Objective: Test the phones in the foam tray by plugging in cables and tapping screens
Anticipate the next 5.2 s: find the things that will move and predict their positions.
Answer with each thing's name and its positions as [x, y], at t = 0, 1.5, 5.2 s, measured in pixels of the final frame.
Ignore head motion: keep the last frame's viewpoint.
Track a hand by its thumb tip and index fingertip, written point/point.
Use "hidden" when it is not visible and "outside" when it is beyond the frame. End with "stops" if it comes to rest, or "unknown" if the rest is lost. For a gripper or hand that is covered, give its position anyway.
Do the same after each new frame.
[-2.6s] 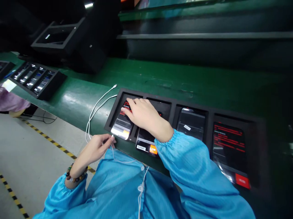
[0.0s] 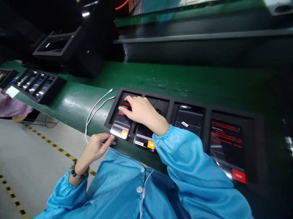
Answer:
white charging cable: [114, 148] [116, 129] [116, 129]
right hand: [120, 107]/[126, 103] [127, 98]/[132, 95] [127, 102]/[132, 96]

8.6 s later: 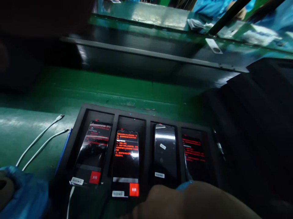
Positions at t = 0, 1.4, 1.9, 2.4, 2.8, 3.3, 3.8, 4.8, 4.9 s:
white charging cable: [69, 204] [69, 204] [69, 204] [69, 204] [66, 211] [66, 214] [68, 215] outside outside

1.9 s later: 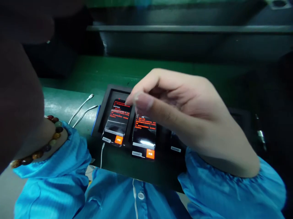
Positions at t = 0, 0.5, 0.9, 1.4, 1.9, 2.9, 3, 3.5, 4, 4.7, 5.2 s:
right hand: [126, 84]/[138, 111] [124, 113]/[127, 104] [116, 110]/[122, 100] [116, 109]/[121, 101] stops

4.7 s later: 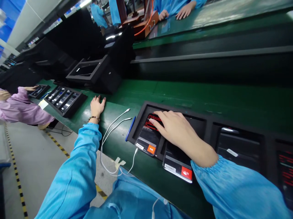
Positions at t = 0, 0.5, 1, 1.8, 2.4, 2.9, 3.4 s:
left hand: [104, 99]/[100, 97] [96, 114]/[98, 114] [85, 129]/[91, 128] [91, 140]/[97, 136] [97, 143]/[100, 139] [103, 107]/[101, 106] [102, 117]/[103, 117]

